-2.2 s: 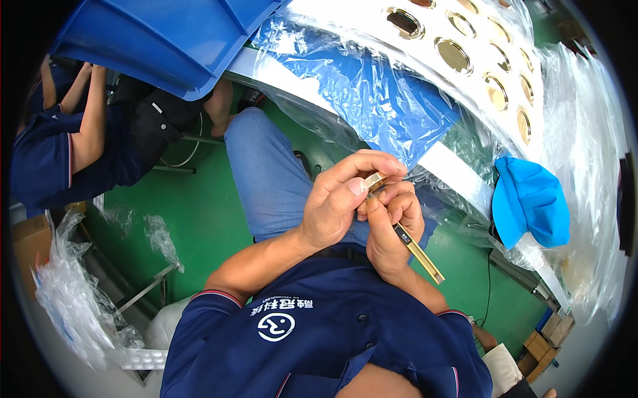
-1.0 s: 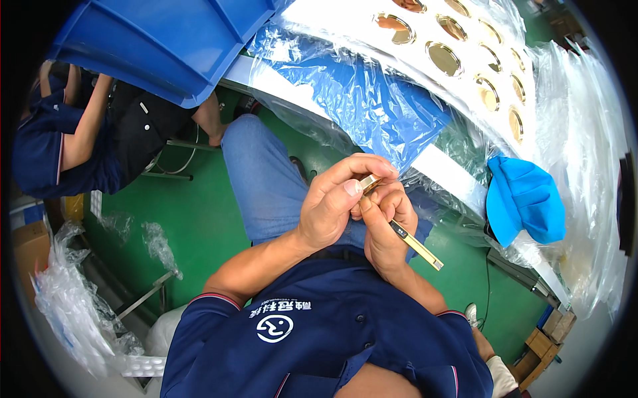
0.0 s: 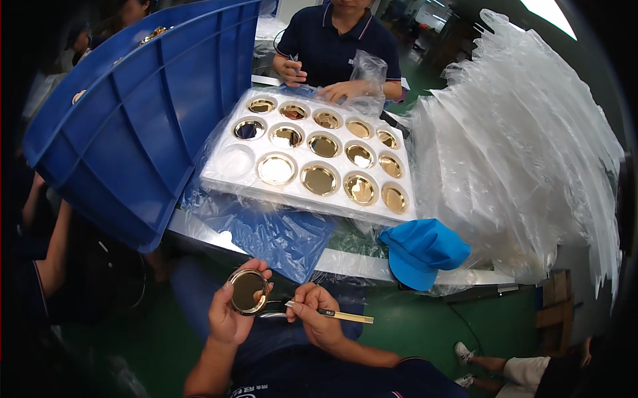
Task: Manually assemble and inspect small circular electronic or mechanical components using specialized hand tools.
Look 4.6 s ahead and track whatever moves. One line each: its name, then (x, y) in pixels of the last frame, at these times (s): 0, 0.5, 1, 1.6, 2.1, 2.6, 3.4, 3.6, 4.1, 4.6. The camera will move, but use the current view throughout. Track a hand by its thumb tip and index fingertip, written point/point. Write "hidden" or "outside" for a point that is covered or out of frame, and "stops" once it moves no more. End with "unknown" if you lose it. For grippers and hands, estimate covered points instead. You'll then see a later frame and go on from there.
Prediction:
gold utility knife: (332, 313) (330, 322) (325, 327) (321, 336) (320, 338) (325, 336) (328, 332) (328, 334) (327, 335) (328, 330)
round gold mirrored cap: (247, 293) (245, 300) (262, 303) (263, 310) (267, 309) (274, 306) (279, 303) stops
left hand: (227, 282)/(253, 261) (220, 292)/(247, 270) (238, 290)/(274, 271) (247, 302)/(279, 288) (254, 304)/(282, 292) (259, 306)/(287, 294) (266, 305)/(292, 292) (267, 306)/(293, 291) (266, 304)/(292, 291) (263, 300)/(291, 288)
right hand: (295, 304)/(310, 307) (290, 313)/(308, 311) (292, 315)/(310, 315) (284, 322)/(301, 324) (283, 320)/(300, 325) (285, 320)/(303, 324) (290, 316)/(308, 321) (290, 317)/(307, 322) (289, 317)/(305, 324) (290, 314)/(310, 321)

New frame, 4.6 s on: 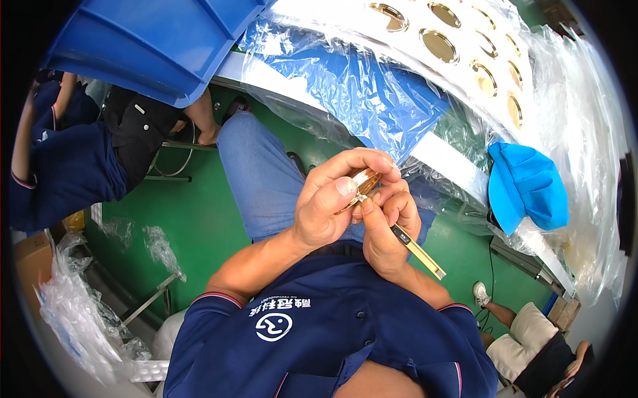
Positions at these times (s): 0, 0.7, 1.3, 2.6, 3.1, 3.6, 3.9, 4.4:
left hand: (341, 178)/(382, 169) (344, 178)/(385, 168) (314, 154)/(371, 142) (340, 175)/(383, 164) (340, 177)/(385, 166) (347, 168)/(390, 146) (343, 174)/(388, 161) (343, 178)/(387, 166)
right hand: (366, 204)/(387, 220) (367, 203)/(386, 216) (378, 201)/(398, 213) (367, 201)/(388, 214) (368, 204)/(388, 215) (377, 203)/(397, 214) (370, 205)/(390, 217) (367, 203)/(385, 217)

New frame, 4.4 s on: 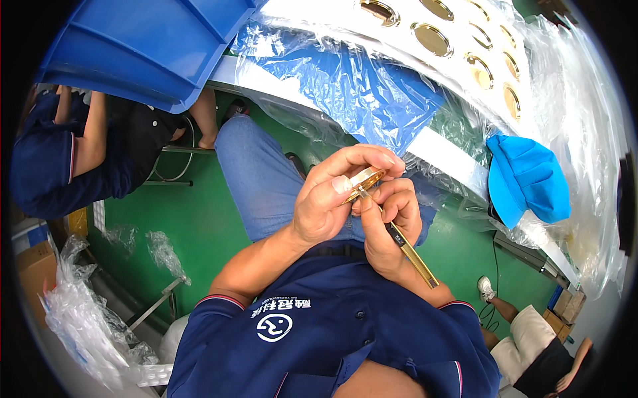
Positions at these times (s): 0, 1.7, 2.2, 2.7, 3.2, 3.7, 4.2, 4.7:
left hand: (338, 177)/(382, 164) (338, 173)/(382, 161) (347, 183)/(384, 167) (348, 187)/(381, 170) (348, 184)/(380, 167) (345, 181)/(377, 166) (348, 178)/(382, 167) (350, 175)/(380, 163)

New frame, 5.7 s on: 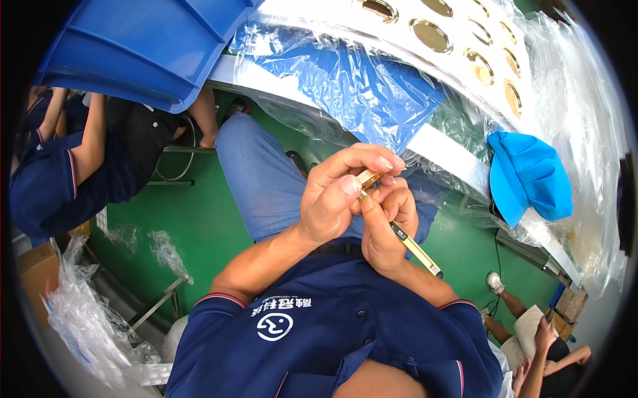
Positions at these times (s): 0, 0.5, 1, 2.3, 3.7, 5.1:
round gold mirrored cap: (366, 182) (368, 179) (368, 177) (369, 178) (311, 177) (342, 185)
left hand: (349, 181)/(383, 169) (347, 177)/(382, 165) (350, 174)/(385, 163) (346, 176)/(382, 162) (272, 144)/(326, 138) (312, 164)/(364, 160)
right hand: (365, 202)/(384, 215) (372, 200)/(391, 213) (368, 200)/(384, 216) (372, 200)/(392, 213) (345, 215)/(371, 226) (367, 211)/(392, 218)

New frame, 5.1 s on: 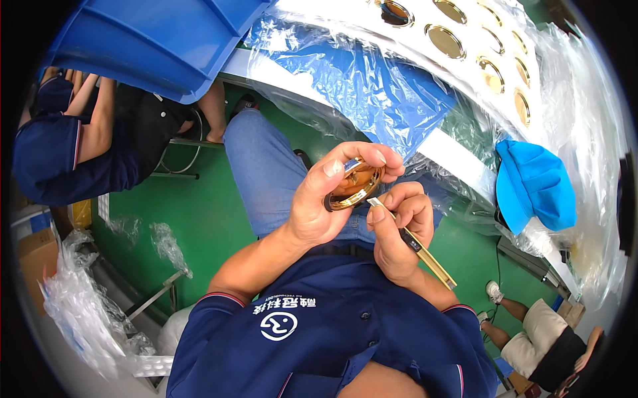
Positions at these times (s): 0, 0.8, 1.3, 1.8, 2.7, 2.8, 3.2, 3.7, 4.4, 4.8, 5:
gold utility knife: (415, 244) (414, 243) (407, 249) (408, 245) (413, 227) (411, 223) (406, 225) (399, 226) (414, 215) (403, 205) (407, 208)
round gold mirrored cap: (354, 184) (357, 180) (358, 180) (359, 173) (136, 84) hidden hidden hidden hidden hidden hidden
left hand: (325, 162)/(377, 161) (321, 154)/(382, 148) (319, 151)/(383, 150) (336, 153)/(381, 138) (134, 114)/(167, 28) unknown
right hand: (375, 212)/(400, 220) (377, 208)/(399, 219) (367, 216)/(390, 225) (371, 215)/(394, 225) (370, 197)/(391, 205) (366, 195)/(388, 202) (357, 200)/(377, 206) (352, 205)/(372, 210) (369, 191)/(391, 197) (358, 186)/(380, 189) (362, 186)/(383, 189)

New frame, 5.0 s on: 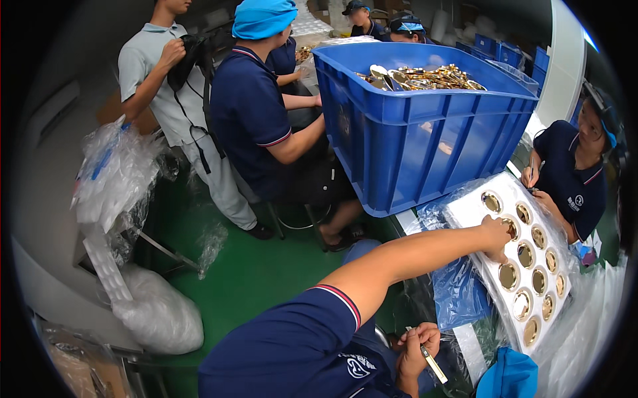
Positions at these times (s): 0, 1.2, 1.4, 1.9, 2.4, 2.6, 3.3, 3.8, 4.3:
round gold mirrored cap: (494, 252) (493, 250) (494, 246) (458, 235) (386, 272) (387, 275) (383, 274) (390, 272) (395, 276)
left hand: (503, 264)/(501, 241) (504, 253)/(510, 240) (503, 250)/(504, 243) (461, 211)/(466, 218) (382, 248)/(395, 252) (380, 250)/(401, 253) (381, 255)/(408, 256) (386, 253)/(412, 258) (392, 257)/(411, 266)
right hand: (413, 329)/(422, 338) (411, 330)/(420, 339) (409, 330)/(419, 338) (406, 328)/(417, 335) (403, 327)/(415, 333) stops

